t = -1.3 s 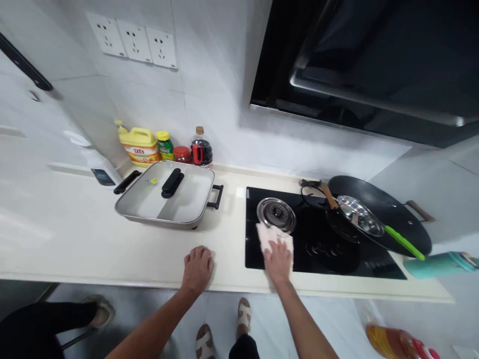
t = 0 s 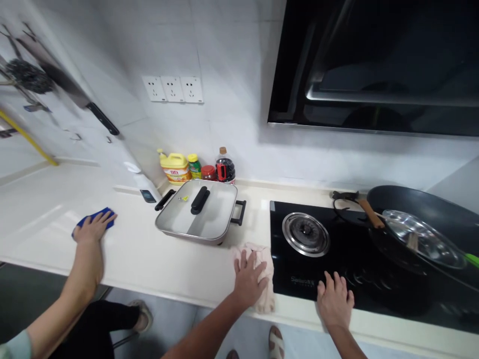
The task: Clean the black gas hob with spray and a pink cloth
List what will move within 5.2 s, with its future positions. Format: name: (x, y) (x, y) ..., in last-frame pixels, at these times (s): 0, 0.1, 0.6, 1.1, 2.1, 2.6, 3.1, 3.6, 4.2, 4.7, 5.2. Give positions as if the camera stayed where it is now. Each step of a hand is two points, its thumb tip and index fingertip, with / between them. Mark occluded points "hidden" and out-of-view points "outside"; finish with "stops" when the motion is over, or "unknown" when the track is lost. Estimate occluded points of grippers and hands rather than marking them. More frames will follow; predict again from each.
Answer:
pink cloth: (254, 274) (256, 262) (260, 220) (247, 253) (148, 275) (253, 292) (202, 293) (237, 280) (264, 226) (295, 294) (241, 300)
left hand: (265, 278)/(266, 263) (265, 264)/(265, 252) (267, 212)/(264, 209) (256, 252)/(254, 243) (160, 266)/(151, 261) (263, 316)/(257, 287) (204, 303)/(202, 284) (240, 280)/(241, 264) (275, 227)/(269, 219) (307, 324)/(311, 303) (236, 328)/(246, 303)

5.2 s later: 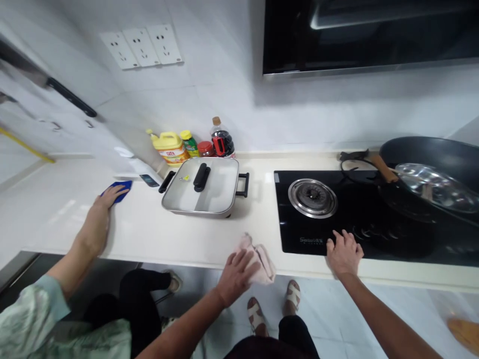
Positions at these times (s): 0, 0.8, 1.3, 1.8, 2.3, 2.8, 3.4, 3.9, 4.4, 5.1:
pink cloth: (254, 261) (232, 261) (325, 276) (348, 271) (310, 262) (328, 236) (344, 191) (339, 185) (365, 204) (367, 247)
left hand: (252, 283)/(259, 263) (227, 276)/(232, 256) (331, 282)/(335, 267) unknown
right hand: (331, 240)/(334, 232) (332, 239)/(335, 232) (346, 244)/(337, 238) (334, 293)/(335, 263) (307, 259)/(300, 246) (313, 253)/(311, 238) (330, 188)/(332, 176) (326, 186)/(323, 179) (346, 206)/(349, 194) (352, 262)/(345, 241)

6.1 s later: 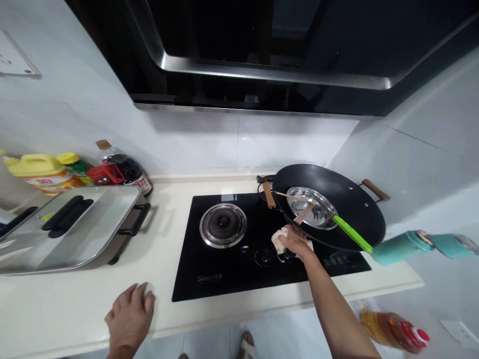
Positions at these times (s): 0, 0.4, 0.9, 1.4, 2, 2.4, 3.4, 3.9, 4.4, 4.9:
pink cloth: (290, 240) (280, 242) (273, 229) (214, 274) (299, 286) (319, 258) (269, 228) (205, 295) (212, 285) (217, 279)
left hand: (146, 290)/(146, 286) (145, 292)/(145, 286) (146, 294)/(145, 288) (146, 294)/(146, 288) (146, 292)/(146, 286) (147, 291)/(147, 285) (145, 295)/(146, 288) (146, 296)/(146, 288) (147, 299)/(148, 289) (148, 301)/(148, 290)
right hand: (280, 236)/(284, 228) (274, 261)/(266, 248) (260, 237)/(259, 223) (189, 310)/(191, 279) (285, 299)/(284, 279) (310, 248)/(322, 249) (255, 236)/(256, 221) (185, 337)/(184, 305) (231, 266)/(225, 255) (204, 292)/(210, 265)

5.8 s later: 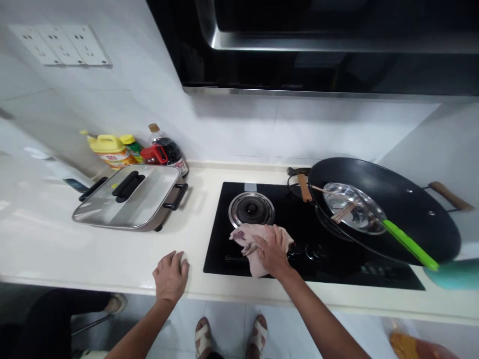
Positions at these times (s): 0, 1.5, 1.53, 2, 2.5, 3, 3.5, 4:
pink cloth: (260, 245) (302, 277) (303, 277) (355, 278) (333, 250) (355, 270) (343, 279) (286, 287)
right hand: (260, 249)/(254, 239) (295, 275)/(297, 273) (295, 276)/(297, 273) (353, 268)/(352, 267) (314, 234)/(318, 233) (341, 261)/(343, 252) (321, 269)/(331, 254) (266, 310)/(266, 280)

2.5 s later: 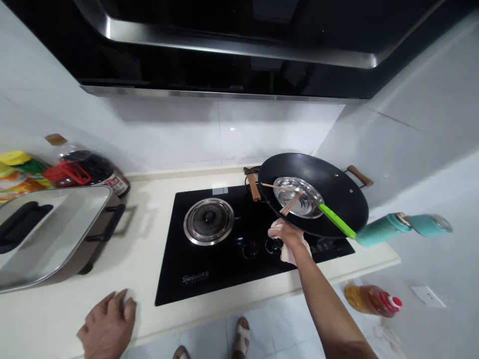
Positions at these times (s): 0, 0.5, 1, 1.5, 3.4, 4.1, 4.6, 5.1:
pink cloth: (290, 241) (308, 254) (299, 266) (250, 293) (358, 269) (270, 299) (142, 348) outside
right hand: (272, 230)/(277, 227) (296, 249)/(298, 241) (282, 262)/(288, 246) (232, 326)/(230, 292) (352, 258)/(376, 262) (272, 287)/(289, 308) unknown

